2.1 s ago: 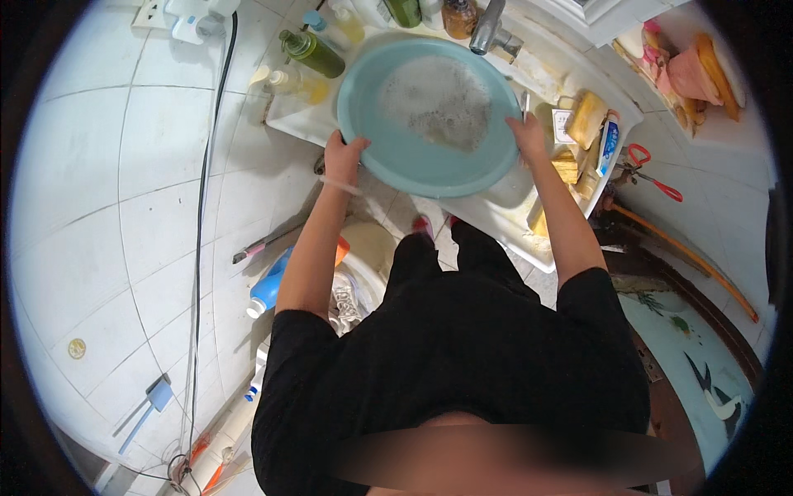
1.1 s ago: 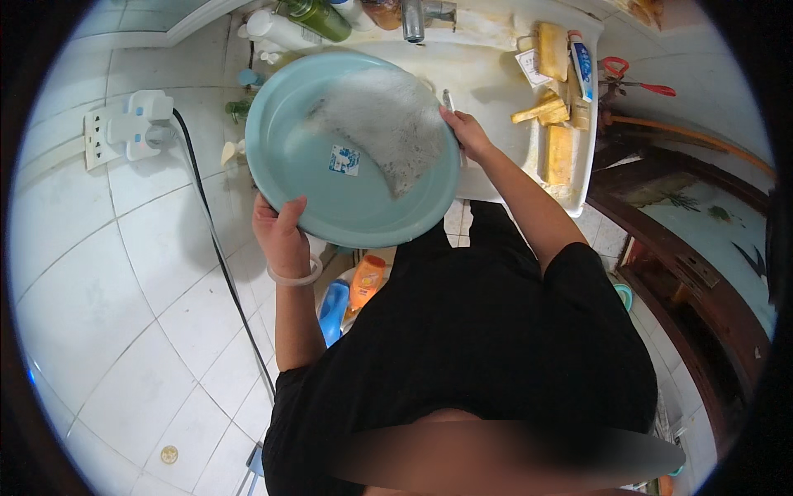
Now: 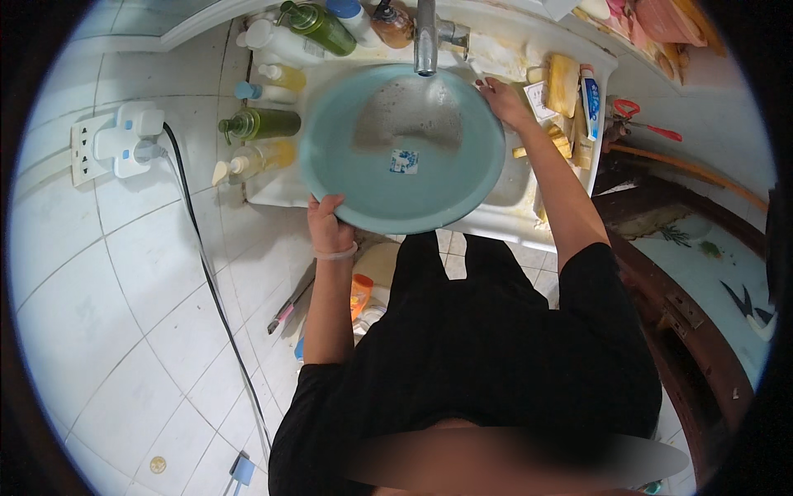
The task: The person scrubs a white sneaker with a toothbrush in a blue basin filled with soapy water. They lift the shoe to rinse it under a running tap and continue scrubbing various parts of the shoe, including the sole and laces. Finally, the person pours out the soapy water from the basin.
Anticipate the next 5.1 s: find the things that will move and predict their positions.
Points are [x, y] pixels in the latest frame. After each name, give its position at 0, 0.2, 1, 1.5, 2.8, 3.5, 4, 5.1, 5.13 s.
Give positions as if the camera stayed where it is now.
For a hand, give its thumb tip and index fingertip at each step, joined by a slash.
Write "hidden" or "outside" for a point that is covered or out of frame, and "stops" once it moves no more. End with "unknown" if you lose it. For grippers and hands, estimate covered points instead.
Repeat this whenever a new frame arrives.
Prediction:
light blue plastic basin: [401, 149] [403, 150] [403, 153] [405, 155] [406, 157] [402, 158] [393, 159] [416, 158] [419, 157]
white toothbrush: [483, 82] [494, 59] [458, 82] [480, 70] [398, 136] [426, 121] [429, 66] [476, 56] [489, 57]
left hand: [339, 197]/[329, 180] [346, 191]/[335, 175] [351, 202]/[341, 185] [355, 208]/[345, 191] [367, 209]/[358, 190] [367, 206]/[357, 189] [365, 210]/[355, 192] [372, 207]/[362, 191] [373, 208]/[363, 191]
right hand: [485, 87]/[482, 82] [498, 66]/[499, 62] [468, 80]/[467, 77] [484, 78]/[486, 74] [417, 139]/[412, 131] [440, 126]/[439, 124] [436, 70]/[432, 64] [488, 64]/[492, 68] [492, 65]/[496, 68]

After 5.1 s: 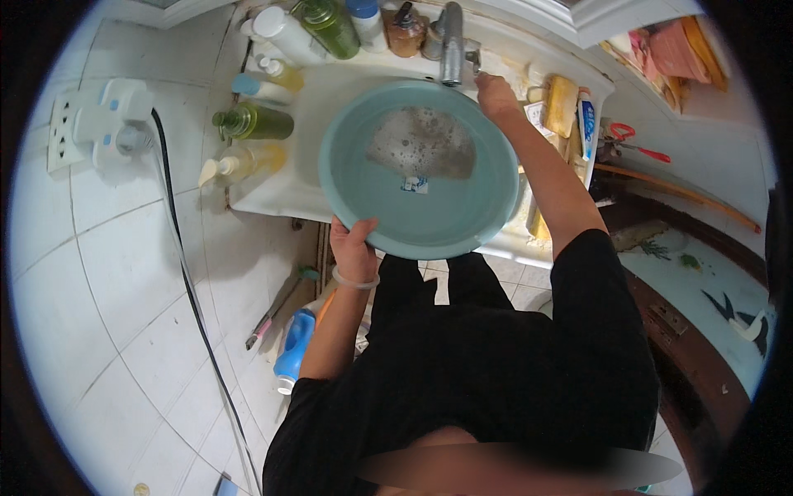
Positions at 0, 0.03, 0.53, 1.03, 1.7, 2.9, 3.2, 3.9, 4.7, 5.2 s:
light blue plastic basin: [419, 170] [421, 169] [425, 171] [427, 170] [429, 172] [412, 184] [410, 185] [394, 195] [375, 205] [378, 173]
white toothbrush: [477, 72] [490, 74] [499, 89] [507, 102] [487, 72] [504, 95] [501, 94] [487, 104] [459, 105] [441, 107]
left hand: [371, 219]/[361, 201] [371, 220]/[361, 202] [374, 221]/[363, 208] [374, 221]/[363, 204] [373, 223]/[364, 206] [371, 240]/[358, 220] [369, 240]/[356, 221] [349, 256]/[336, 237] [323, 270]/[310, 253] [335, 213]/[323, 189]
right hand: [488, 80]/[491, 84] [492, 82]/[495, 86] [507, 106]/[509, 107] [514, 118]/[520, 121] [491, 82]/[497, 86] [513, 101]/[515, 102] [513, 93]/[514, 93] [491, 106]/[494, 105] [480, 135]/[483, 135] [447, 113]/[444, 124]

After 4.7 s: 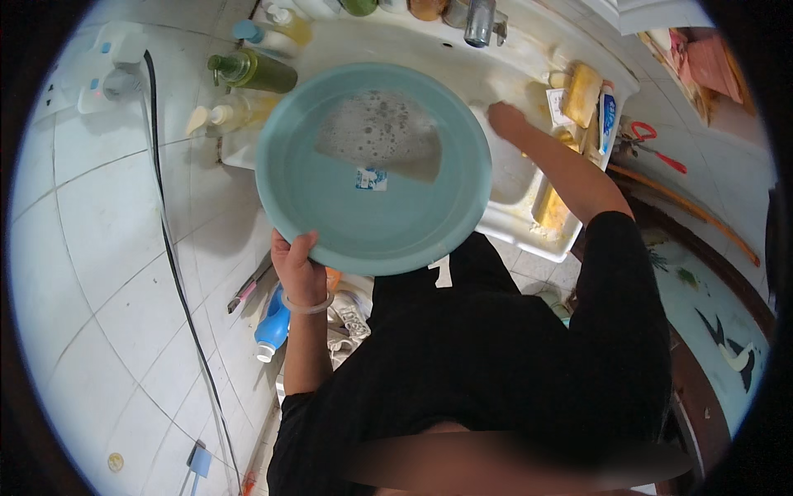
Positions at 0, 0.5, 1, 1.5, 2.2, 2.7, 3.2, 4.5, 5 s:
light blue plastic basin: [374, 169] [382, 136] [367, 177] [349, 187] [349, 182] [348, 184] [344, 197] stops
white toothbrush: [476, 79] [457, 77] [450, 68] [494, 73] [475, 68] [443, 39] [451, 75] hidden [418, 75]
left hand: [311, 234]/[299, 215] [330, 172]/[319, 146] [304, 251]/[291, 229] [294, 270]/[281, 246] [296, 260]/[283, 238] [299, 263]/[285, 243] [290, 286]/[276, 262] [290, 293]/[276, 271] [289, 291]/[276, 273]
right hand: [493, 113]/[496, 114] [462, 85]/[457, 96] [466, 80]/[466, 78] [493, 75]/[503, 82] [480, 70]/[485, 72] [457, 50]/[466, 56] [454, 91]/[460, 93] [428, 97]/[430, 98] [439, 81]/[436, 74]

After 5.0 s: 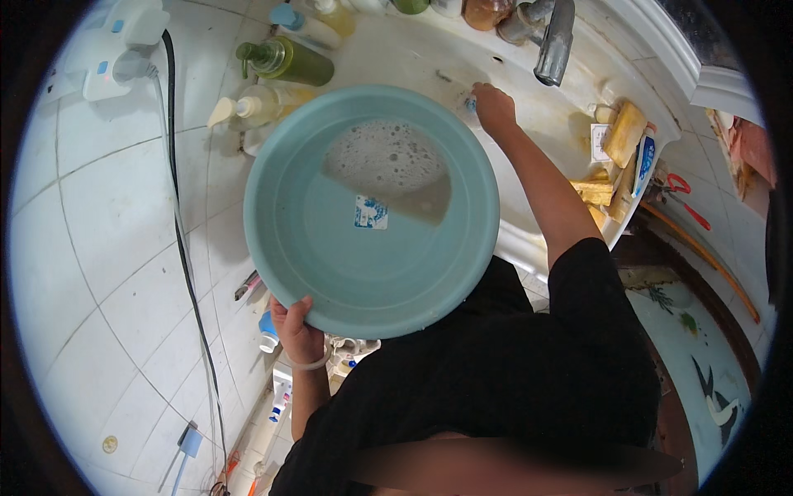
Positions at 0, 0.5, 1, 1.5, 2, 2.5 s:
white toothbrush: [457, 83] [475, 104] [492, 125] [506, 146] [520, 131] [550, 190]
left hand: [305, 300]/[293, 280] [302, 299]/[291, 278] [301, 299]/[290, 279] [302, 297]/[293, 277] [300, 293]/[289, 270] [294, 285]/[285, 262]
right hand: [479, 93]/[476, 85] [468, 128]/[462, 108] [453, 106]/[445, 84] [524, 155]/[514, 130] [527, 157]/[523, 134] [551, 212]/[558, 190]

